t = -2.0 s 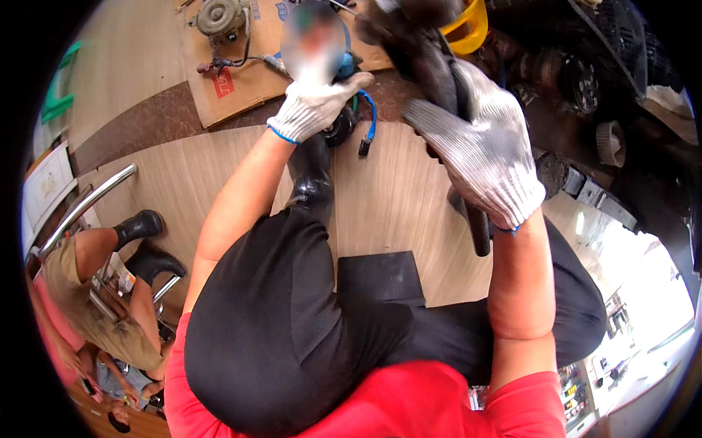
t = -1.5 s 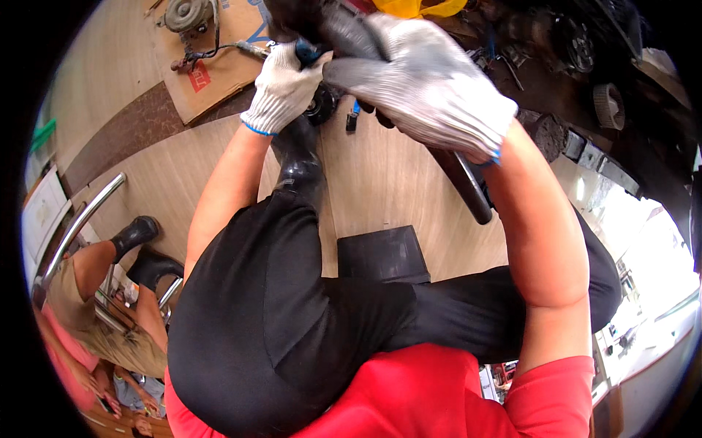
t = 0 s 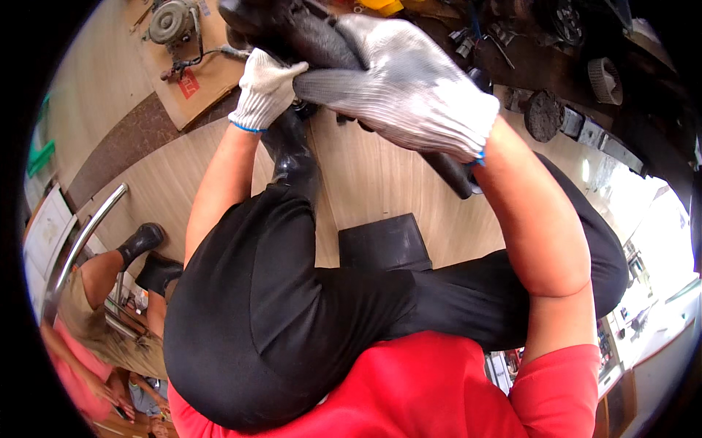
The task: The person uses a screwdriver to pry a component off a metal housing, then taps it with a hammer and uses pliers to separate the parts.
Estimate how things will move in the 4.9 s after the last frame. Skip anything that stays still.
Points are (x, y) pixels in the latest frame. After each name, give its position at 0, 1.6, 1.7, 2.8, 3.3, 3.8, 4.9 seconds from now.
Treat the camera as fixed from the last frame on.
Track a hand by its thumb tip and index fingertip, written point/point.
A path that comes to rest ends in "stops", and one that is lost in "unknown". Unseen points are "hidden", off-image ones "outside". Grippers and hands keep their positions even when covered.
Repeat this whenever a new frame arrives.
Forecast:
ball-peen hammer: (342, 60) (390, 98) (391, 100) (425, 110) stops
blue-handled screwdriver: hidden (273, 111) (273, 111) (295, 79) (311, 107) (282, 94) hidden
left hand: (306, 65)/(301, 44) (303, 101)/(290, 87) (303, 101)/(290, 87) (299, 112)/(298, 97) (302, 129)/(303, 103) (121, 163)/(109, 141) (303, 53)/(293, 50)
right hand: (301, 91)/(321, 72) (396, 104)/(406, 102) (400, 103)/(408, 101) (260, 128)/(270, 93) (293, 120)/(314, 106) (302, 85)/(287, 97) unknown

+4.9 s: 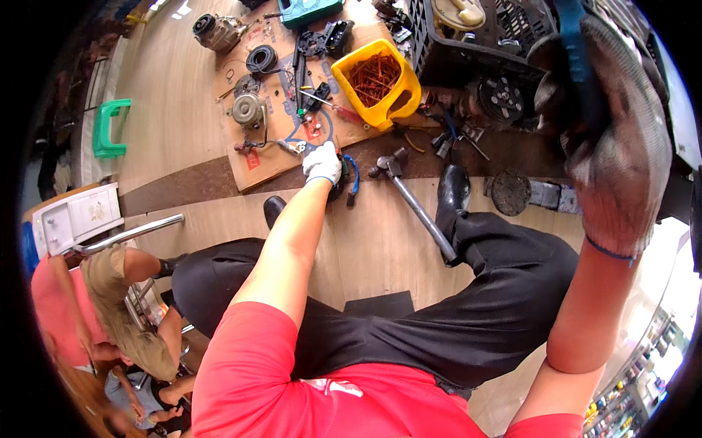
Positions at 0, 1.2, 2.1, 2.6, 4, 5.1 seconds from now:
blue-handled screwdriver: (573, 38) hidden hidden hidden outside outside
orange component with blue wire and plug: (351, 164) (292, 174) (295, 191) (307, 181) hidden hidden
left hand: (334, 155)/(327, 152) (307, 145)/(314, 132) (303, 163)/(309, 155) (315, 160)/(321, 154) (354, 181)/(351, 176) (357, 200)/(350, 197)
right hand: (590, 107)/(583, 43) outside (527, 10)/outside (540, 16)/outside (544, 36)/outside (470, 26)/outside

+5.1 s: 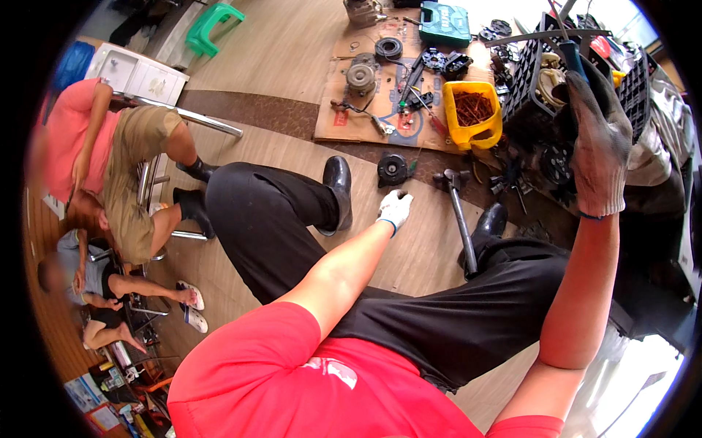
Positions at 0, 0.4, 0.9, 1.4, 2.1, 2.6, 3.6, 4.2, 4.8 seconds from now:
ball-peen hammer: (460, 216) (460, 216) (460, 216) (460, 216) (460, 216) (460, 216) (460, 216) (460, 216) (453, 202)
blue-handled screwdriver: (570, 53) (566, 54) (565, 55) (564, 57) (577, 82) (557, 79) (532, 77) (438, 138) (418, 133)
round black motor housing: (393, 169) (393, 169) (393, 169) (393, 169) (393, 169) (389, 169) (261, 27) (271, 77) (268, 74)
left hand: (410, 196)/(403, 192) (408, 203)/(400, 199) (407, 204)/(399, 201) (402, 202)/(396, 198) (381, 184)/(363, 175) (401, 189)/(395, 151) (250, 4)/outside (232, 57)/(241, 51) (226, 54)/(237, 47)
right hand: (572, 85)/(573, 62) (572, 89)/(572, 69) (580, 89)/(578, 64) (578, 85)/(574, 62) (590, 97)/(585, 71) (565, 77)/(572, 68) (518, 93)/(523, 94) (444, 153)/(454, 153) (447, 212)/(465, 211)

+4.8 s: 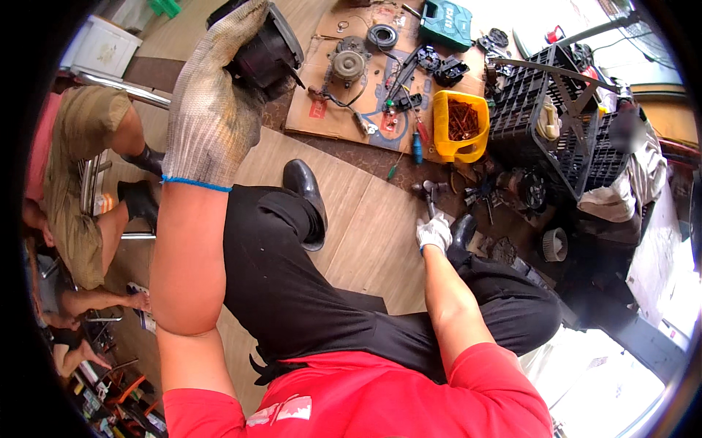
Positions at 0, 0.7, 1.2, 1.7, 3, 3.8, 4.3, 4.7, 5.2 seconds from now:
ball-peen hammer: (431, 210) (397, 122) (391, 101) (394, 124) stops
round black motor housing: (263, 50) (249, 61) (260, 51) (370, 99) (266, 134) (149, 93) (153, 105) (213, 105) (218, 104)
left hand: (237, 22)/(248, 11) (229, 36)/(242, 24) (294, 74)/(243, 18) (397, 157)/(388, 32) (280, 152)/(271, 102) (109, 104)/(145, 86) (121, 102)/(157, 82) (161, 96)/(189, 73) (185, 112)/(185, 81)
right hand: (422, 218)/(439, 218) (390, 129)/(400, 132) (366, 114)/(385, 106) (356, 164)/(373, 83) (338, 124)/(337, 79) (393, 167)/(398, 173) (456, 180)/(466, 178) (462, 186)/(461, 187) (458, 193)/(458, 191)

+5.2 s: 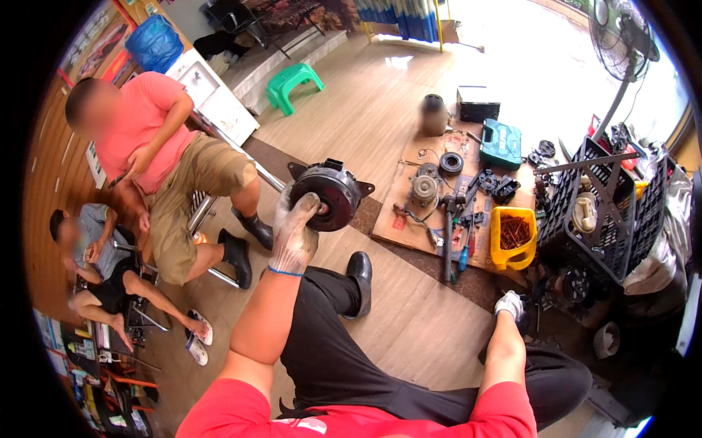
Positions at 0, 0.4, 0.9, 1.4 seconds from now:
round black motor housing: (326, 196) (333, 199) (304, 178) (309, 190)
left hand: (311, 192)/(310, 176) (321, 196)/(316, 177) (278, 165)/(293, 163) (286, 182)/(292, 174)
right hand: (508, 299)/(509, 298) (513, 290)/(515, 291) (490, 282)/(500, 285) (459, 260)/(467, 262)

